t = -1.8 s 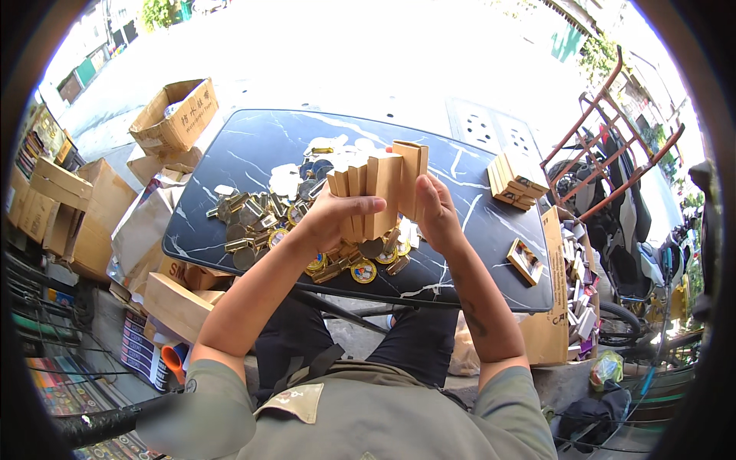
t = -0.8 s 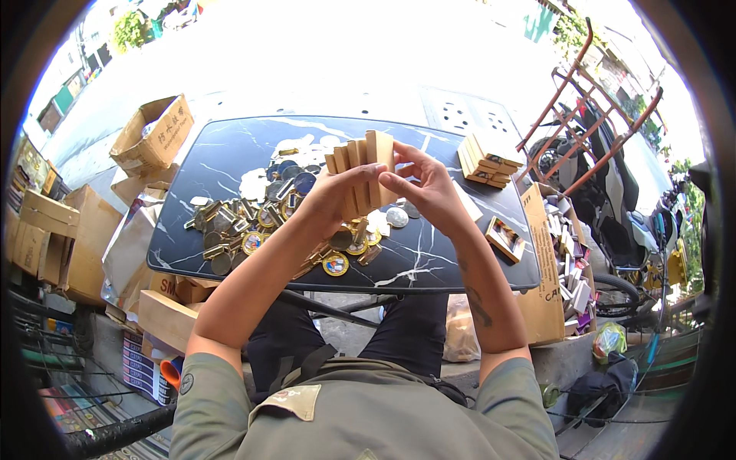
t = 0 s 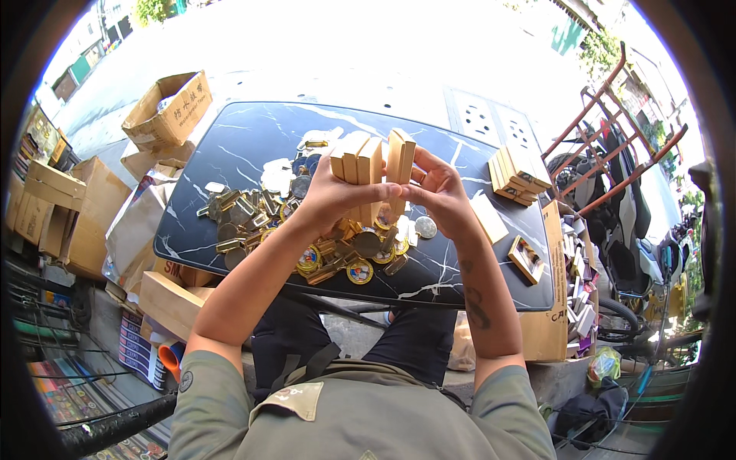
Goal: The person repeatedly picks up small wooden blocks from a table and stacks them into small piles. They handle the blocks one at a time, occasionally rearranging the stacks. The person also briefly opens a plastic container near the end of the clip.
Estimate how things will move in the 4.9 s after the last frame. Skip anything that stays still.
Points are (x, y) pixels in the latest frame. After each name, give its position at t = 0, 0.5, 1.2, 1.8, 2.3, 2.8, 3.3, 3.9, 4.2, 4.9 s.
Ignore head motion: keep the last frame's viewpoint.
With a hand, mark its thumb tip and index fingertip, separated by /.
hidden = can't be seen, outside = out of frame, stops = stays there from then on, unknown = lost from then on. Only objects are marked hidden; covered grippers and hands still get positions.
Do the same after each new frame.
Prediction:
bunch of small tan boxes: (370, 167) (376, 168) (372, 159) (372, 166) (383, 159) (383, 158) (377, 163) (391, 157) (402, 159) (399, 160)
left hand: (388, 189)/(377, 165) (393, 192)/(377, 154) (380, 169)/(371, 152) (391, 165)/(389, 149) (407, 177)/(388, 143) (381, 169)/(373, 142) (383, 163)/(389, 149) (397, 160)/(381, 143) (407, 177)/(391, 145) (387, 162)/(374, 154)
right hand: (395, 192)/(394, 142) (401, 203)/(397, 146) (403, 167)/(419, 120) (408, 177)/(418, 131) (404, 178)/(409, 138) (402, 179)/(417, 134) (390, 183)/(411, 148) (383, 199)/(411, 135) (398, 189)/(413, 139) (392, 187)/(418, 136)

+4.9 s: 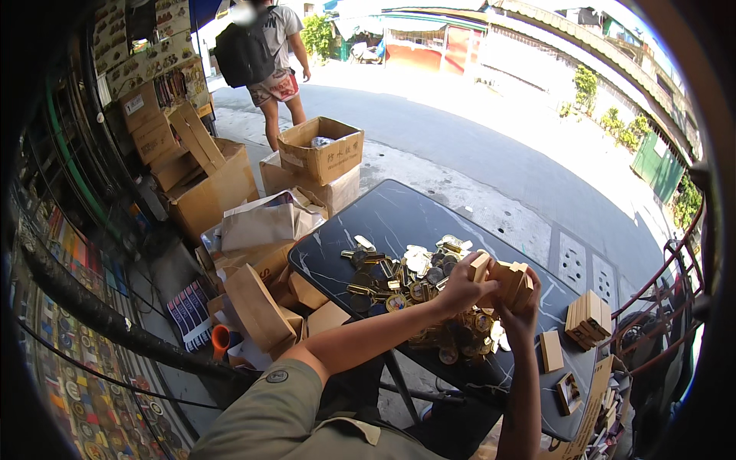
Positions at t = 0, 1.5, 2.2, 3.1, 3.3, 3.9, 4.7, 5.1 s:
bunch of small tan boxes: (506, 283) (519, 289) (526, 284) (599, 370) (600, 372) (565, 347) stops
small flat tan box: (552, 351) (552, 351) (552, 351) (541, 354) (531, 351) (509, 320) (495, 286) (494, 295)
left hand: (497, 281)/(491, 272) (504, 290)/(501, 276) (497, 278)/(497, 247) (530, 364)/(556, 346) (522, 359)/(538, 337) (504, 341)/(524, 295) (492, 305)/(484, 284) (488, 320)/(482, 295)
right hand: (493, 302)/(525, 268) (502, 303)/(520, 277) (507, 297)/(537, 266) (573, 388)/(608, 349) (576, 391)/(607, 357) (556, 375)/(582, 309) (479, 317)/(509, 265) (479, 327)/(506, 270)

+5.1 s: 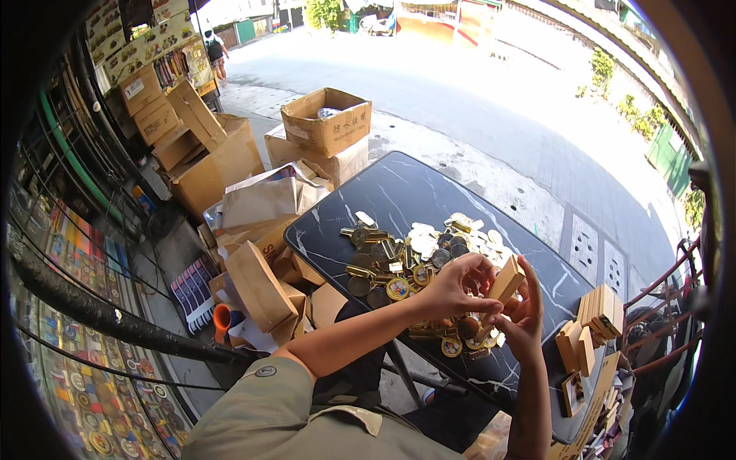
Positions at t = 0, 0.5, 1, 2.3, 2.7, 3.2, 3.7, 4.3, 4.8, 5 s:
bunch of small tan boxes: (575, 347) (575, 347) (575, 347) (575, 347) (575, 347) (575, 347) (575, 347) (575, 347) (569, 345) (561, 356)
small flat tan box: (505, 284) (500, 288) (492, 270) (565, 352) (555, 378) (604, 366) (582, 385) (605, 339) (584, 347) (562, 359)
open tan box with dark picture: (573, 393) (573, 393) (573, 393) (573, 393) (573, 393) (573, 393) (571, 380) (601, 332) (580, 348) (576, 362)
left hand: (496, 311)/(492, 282) (491, 317)/(490, 282) (490, 279)/(480, 256) (553, 352)/(564, 318) (545, 372)/(558, 347) outside outside outside (592, 328)/(567, 306) (555, 362)/(569, 315)
right hand: (486, 319)/(519, 257) (485, 321)/(511, 262) (494, 300)/(531, 245) (547, 374)/(568, 344) (568, 391)/(576, 372) (618, 368)/(621, 358) (557, 394)/(590, 376) (589, 352)/(607, 335) (582, 341)/(578, 328) (562, 358)/(567, 338)

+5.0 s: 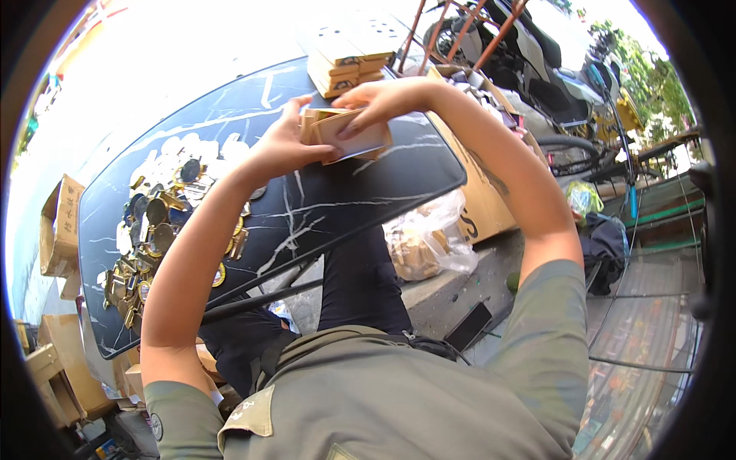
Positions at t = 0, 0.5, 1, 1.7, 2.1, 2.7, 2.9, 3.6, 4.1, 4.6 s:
bunch of small tan boxes: (345, 135) (379, 164) (446, 243) hidden hidden hidden hidden hidden hidden hidden
small flat tan box: (351, 135) (390, 182) (457, 250) hidden hidden hidden hidden hidden hidden hidden
open tan box with dark picture: (358, 124) (382, 172) hidden hidden hidden hidden hidden hidden hidden hidden
stack of small tan boxes: (333, 69) (333, 69) (333, 69) (333, 69) (341, 68) (363, 126) (284, 144) (150, 171) (154, 178) (166, 175)
left hand: (338, 148)/(310, 99) (378, 190)/(368, 104) (430, 295)/(443, 274) (367, 382)/(386, 343) (288, 376)/(284, 340) (343, 257)/(337, 202) (297, 158)/(303, 136) (180, 167)/(169, 144) (183, 184)/(175, 152) (192, 184)/(173, 152)
right hand: (341, 136)/(338, 113) (389, 197)/(364, 125) (453, 249)/(457, 225) (370, 61)/(388, 30) (366, 94)/(373, 47) (387, 165)/(392, 104) (328, 196)/(325, 110) (191, 154)/(180, 105) (183, 155)/(177, 104) (202, 152)/(188, 108)

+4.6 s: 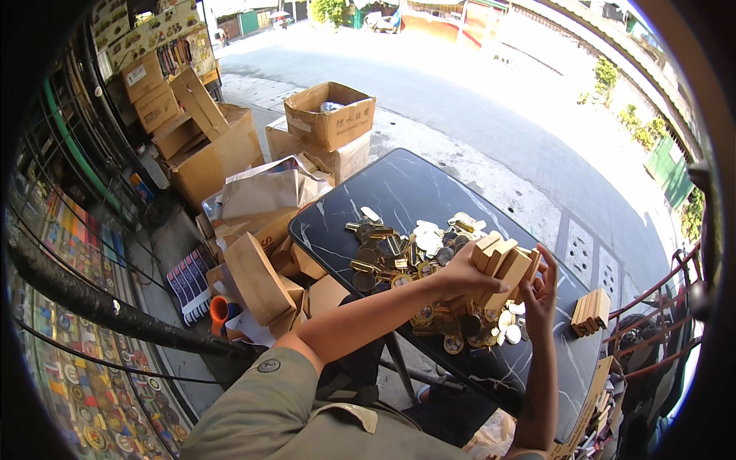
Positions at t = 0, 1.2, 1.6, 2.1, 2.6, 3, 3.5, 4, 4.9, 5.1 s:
left hand: (502, 290)/(504, 251) (511, 287)/(511, 256) (507, 281)/(503, 252) (492, 279)/(487, 249) (485, 271)/(488, 247) (496, 287)/(498, 250) (486, 295)/(487, 248) (489, 290)/(498, 262) (500, 288)/(498, 257) (489, 281)/(486, 252)
right hand: (519, 280)/(539, 247) (503, 297)/(540, 257) (506, 291)/(543, 252) (501, 294)/(535, 251) (501, 289)/(524, 248) (522, 278)/(519, 250) (518, 293)/(508, 260) (500, 302)/(516, 259) (502, 295)/(527, 254) (499, 295)/(521, 254)

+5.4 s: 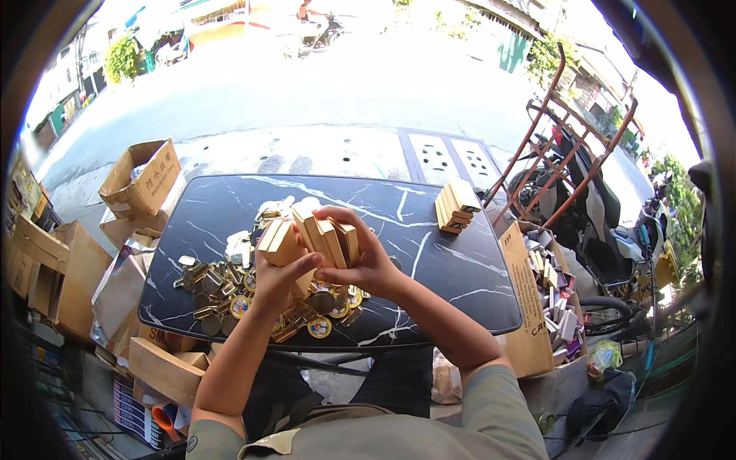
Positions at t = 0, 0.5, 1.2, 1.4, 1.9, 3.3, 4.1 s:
stack of small tan boxes: (308, 242) (303, 235) (285, 243) (290, 239) (289, 235) stops
left hand: (308, 254)/(288, 223) (289, 252)/(273, 222) (262, 241)/(265, 223) (259, 227)/(267, 218) (259, 231)/(264, 218) (261, 236)/(261, 229) (260, 235)/(252, 235)
right hand: (317, 272)/(317, 214) (317, 251)/(325, 199) (305, 267)/(309, 214) (318, 255)/(317, 207) (301, 272)/(304, 218) (309, 275)/(307, 211) (309, 273)/(310, 207)

